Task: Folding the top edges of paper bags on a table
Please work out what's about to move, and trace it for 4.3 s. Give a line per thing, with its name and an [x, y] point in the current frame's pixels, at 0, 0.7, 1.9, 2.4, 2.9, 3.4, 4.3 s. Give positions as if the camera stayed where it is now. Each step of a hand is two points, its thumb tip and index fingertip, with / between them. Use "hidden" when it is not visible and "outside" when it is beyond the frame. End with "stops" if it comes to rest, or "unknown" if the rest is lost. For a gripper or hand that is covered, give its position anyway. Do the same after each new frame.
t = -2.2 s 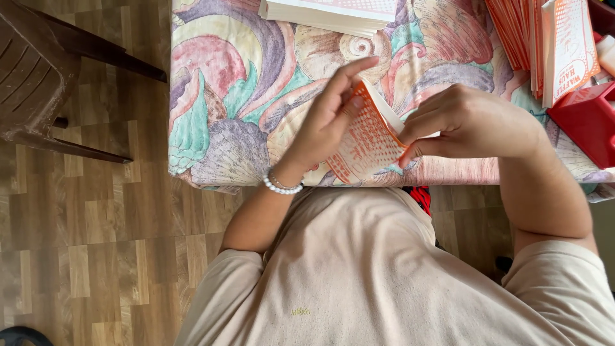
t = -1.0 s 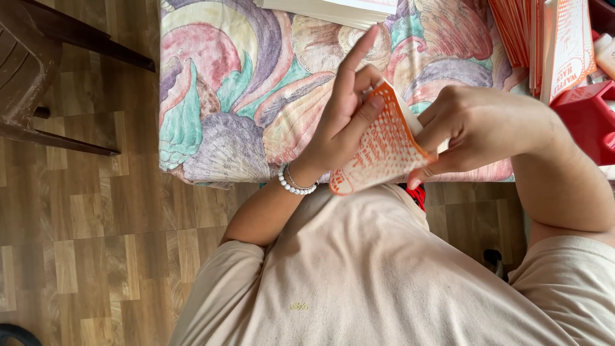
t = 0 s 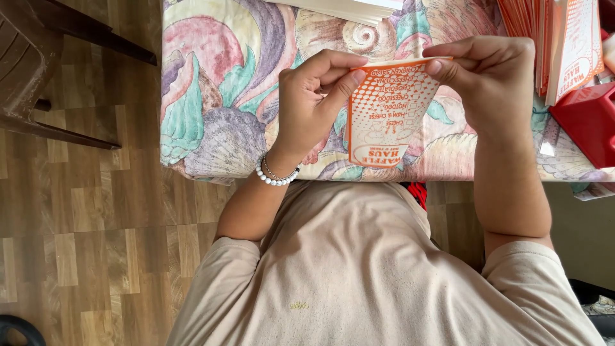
orange and white folded Waffle Haus paper bag: [388, 111] [384, 80] [384, 87] stops
left hand: [362, 74]/[363, 65] [335, 85]/[332, 75] [345, 128]/[346, 87] [344, 122]/[344, 82] [342, 124]/[346, 87] [341, 117]/[334, 77] [346, 123]/[341, 86]
right hand: [424, 64]/[430, 49] [346, 103]/[346, 99] [366, 123]/[354, 121] [367, 141]/[355, 121] [362, 110]/[354, 86] [355, 91]/[344, 68] [352, 93]/[345, 67]

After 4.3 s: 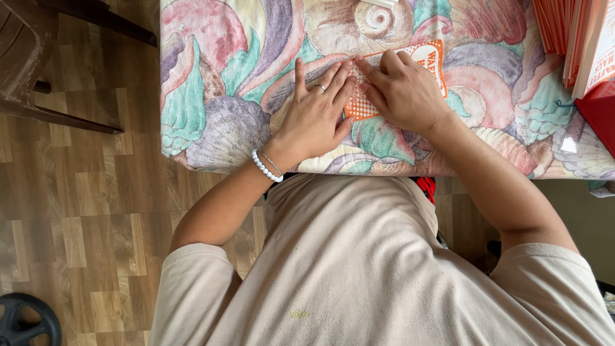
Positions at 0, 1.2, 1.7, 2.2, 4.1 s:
orange and white folded Waffle Haus paper bag: [394, 80] [392, 81] [388, 81] [393, 80] outside
left hand: [356, 118]/[352, 77] [352, 116]/[354, 78] [353, 116]/[354, 77] [355, 118]/[358, 76] [291, 8]/outside
right hand: [363, 86]/[356, 57] [396, 105]/[392, 109] [405, 65]/[404, 47] [408, 105]/[396, 108] outside

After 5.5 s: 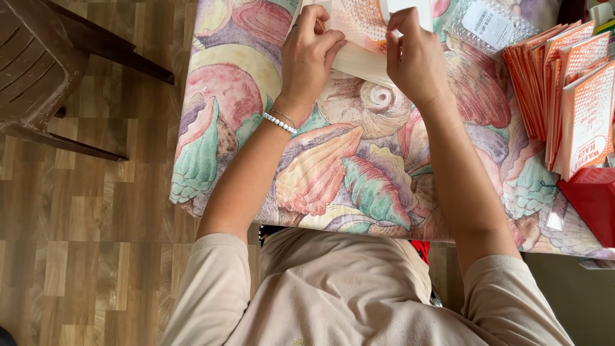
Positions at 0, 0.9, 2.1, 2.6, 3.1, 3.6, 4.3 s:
white unfolded paper bag sheets with faint print: [357, 21] [357, 26] [360, 27] [387, 37] [400, 124] [389, 134] [388, 139]
left hand: [345, 35]/[337, 42] [334, 42]/[341, 46] unknown
right hand: [400, 36]/[394, 33] [388, 26]/[388, 40] [382, 35]/[397, 46] [373, 78]/[377, 80] [438, 143]/[518, 73] [410, 137]/[430, 129] [419, 141]/[437, 136]

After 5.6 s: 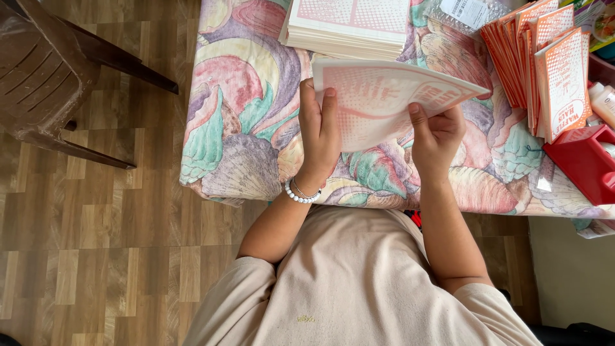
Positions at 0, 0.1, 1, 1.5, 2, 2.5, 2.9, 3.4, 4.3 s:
white unfolded paper bag sheets with faint print: [382, 99] [384, 96] [383, 89] [380, 100] [371, 94] [376, 95] [375, 95] [368, 95] [396, 151]
left hand: [327, 90]/[332, 89] [327, 89]/[332, 88] [326, 90]/[328, 89] [372, 67]/[378, 67] [324, 97]/[298, 61] [320, 86]/[323, 90] [321, 87]/[323, 94] [320, 89]/[324, 87] [329, 107]/[326, 84]
right hand: [417, 104]/[426, 93] [421, 103]/[430, 93] [404, 107]/[416, 98] [392, 88]/[464, 16] [412, 91]/[436, 65] [415, 92]/[436, 71] [414, 94]/[440, 67] [343, 78]/[345, 52] [375, 90]/[371, 93]

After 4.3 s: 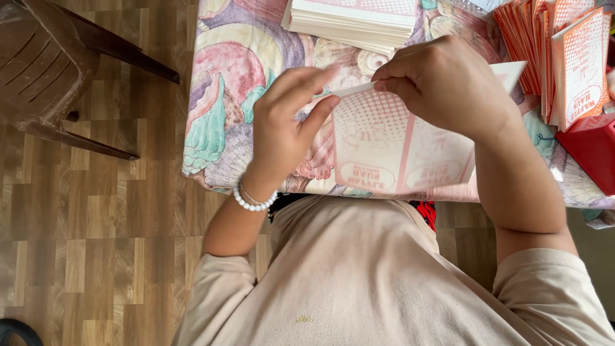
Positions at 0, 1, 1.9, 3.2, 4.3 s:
white unfolded paper bag sheets with faint print: [404, 142] [368, 133] stops
left hand: [334, 96]/[331, 72] [311, 93]/[319, 86] [320, 98]/[306, 108] [315, 89]/[313, 99] [318, 121]/[330, 89]
right hand: [382, 78]/[378, 81] [390, 82]/[382, 81] [400, 88]/[392, 95] [381, 96]/[341, 89] [380, 98]/[342, 88]

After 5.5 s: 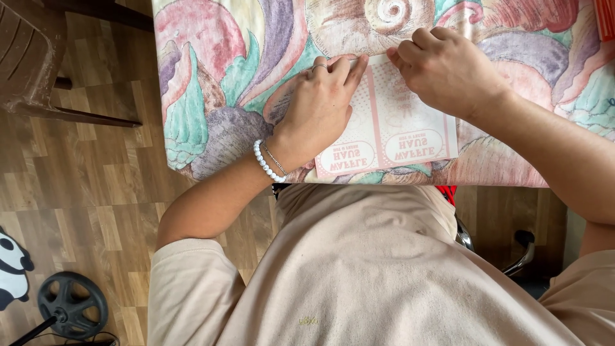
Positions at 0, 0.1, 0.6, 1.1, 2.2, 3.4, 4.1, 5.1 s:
white unfolded paper bag sheets with faint print: [381, 115] [381, 116] [383, 112] [384, 113] [385, 116] [432, 61] [426, 63] [428, 165]
left hand: [346, 100]/[365, 56] [346, 97]/[359, 62] [364, 86]/[388, 50] [365, 88]/[387, 51] [382, 68]/[400, 61] [382, 41]/[380, 37] [328, 81]/[348, 80] [348, 150]/[358, 155]
right hand: [398, 60]/[409, 59] [398, 60]/[408, 60] [442, 47]/[431, 47] [440, 56]/[436, 61] [448, 48]/[444, 60] [532, 102]/outside [437, 74]/[475, 57] [346, 94]/[358, 80]

